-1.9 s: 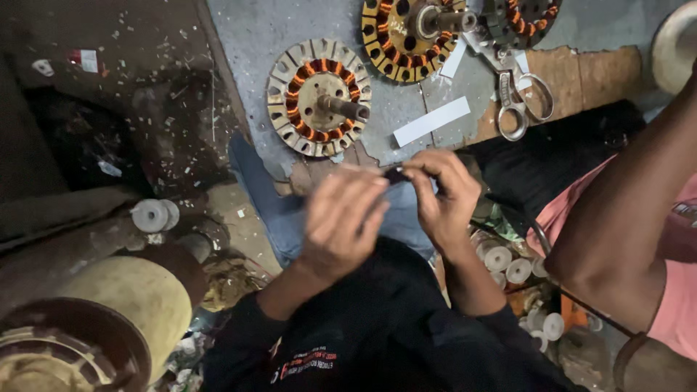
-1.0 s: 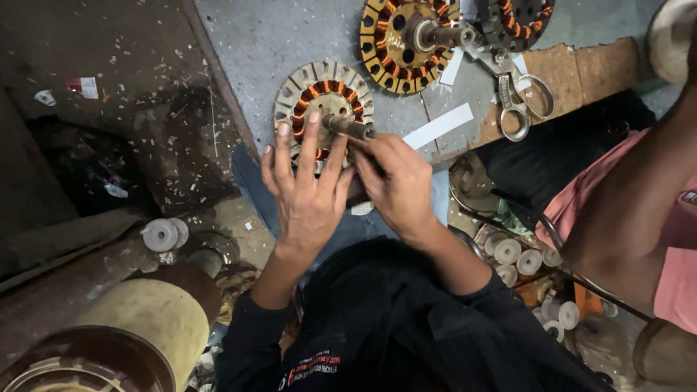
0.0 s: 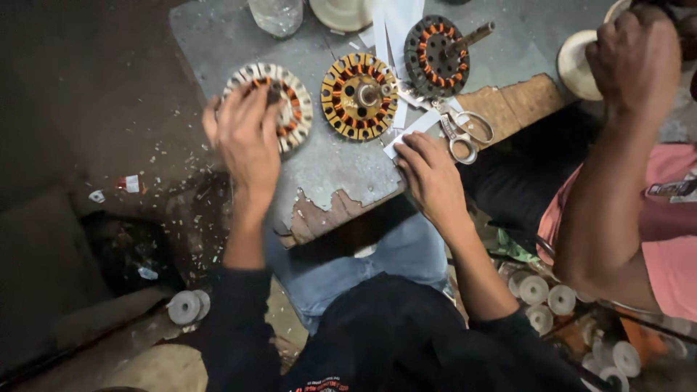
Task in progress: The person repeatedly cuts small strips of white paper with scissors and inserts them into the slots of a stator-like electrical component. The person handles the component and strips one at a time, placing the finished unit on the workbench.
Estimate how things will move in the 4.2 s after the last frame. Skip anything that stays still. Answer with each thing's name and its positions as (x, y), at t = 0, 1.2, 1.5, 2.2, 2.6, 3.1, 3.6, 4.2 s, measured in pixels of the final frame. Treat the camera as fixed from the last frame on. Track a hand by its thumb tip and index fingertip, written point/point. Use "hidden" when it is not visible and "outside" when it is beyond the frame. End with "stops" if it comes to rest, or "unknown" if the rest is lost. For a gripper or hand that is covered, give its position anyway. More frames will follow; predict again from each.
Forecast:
white stator with copper coils: (268, 107) (245, 90) stops
yellow-brown stator with copper coils: (359, 96) (330, 191) (306, 192) (297, 184) (281, 178) (276, 174) stops
large metal scissors: (445, 114) (445, 114) (445, 114) (445, 114) (445, 114) (445, 114) (457, 151) (402, 255)
white paper strip: (415, 130) (415, 130) (415, 130) (415, 130) (415, 130) (415, 130) (404, 153) (361, 172)
left hand: (274, 106)/(264, 91) (292, 142)/(309, 146) (249, 161)/(256, 144) (309, 190)/(293, 171) (289, 174)/(282, 159) (407, 215)/(391, 162) (394, 197)/(397, 177) (337, 203)/(332, 187)
right hand: (400, 165)/(399, 147) (357, 180)/(340, 157) (333, 170)/(322, 152) (321, 176)/(319, 174) (307, 168)/(299, 154) (458, 156)/(453, 127) (481, 188)/(476, 146) (402, 301)/(399, 243)

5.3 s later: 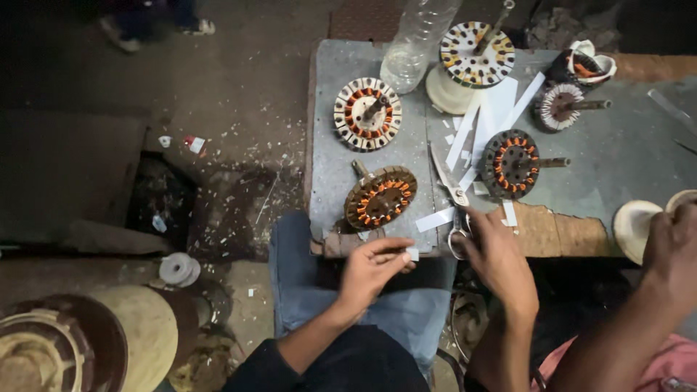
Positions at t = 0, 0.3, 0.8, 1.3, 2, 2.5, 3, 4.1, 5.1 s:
yellow-brown stator with copper coils: (381, 198) (381, 198) (390, 189) (384, 213) (381, 220) (385, 223) (385, 222) (378, 248) (386, 214)
small white paper piece: (412, 254) (436, 266) (476, 263) (422, 239) (395, 228) (397, 230) (399, 227) hidden hidden
left hand: (406, 257)/(411, 245) (434, 265)/(437, 249) (394, 187)/(384, 170) (384, 229)/(383, 201) (382, 237)/(380, 209) (385, 239)/(386, 210) (385, 238)/(390, 211) (390, 264)/(380, 226) (390, 233)/(388, 204)
right hand: (452, 234)/(463, 202) (444, 271)/(447, 264) (479, 282)/(501, 271) (424, 244)/(431, 232) (396, 236)/(398, 228) (400, 242)/(398, 227) (404, 248)/(397, 225) (386, 247)/(394, 232) (395, 223)/(401, 221)

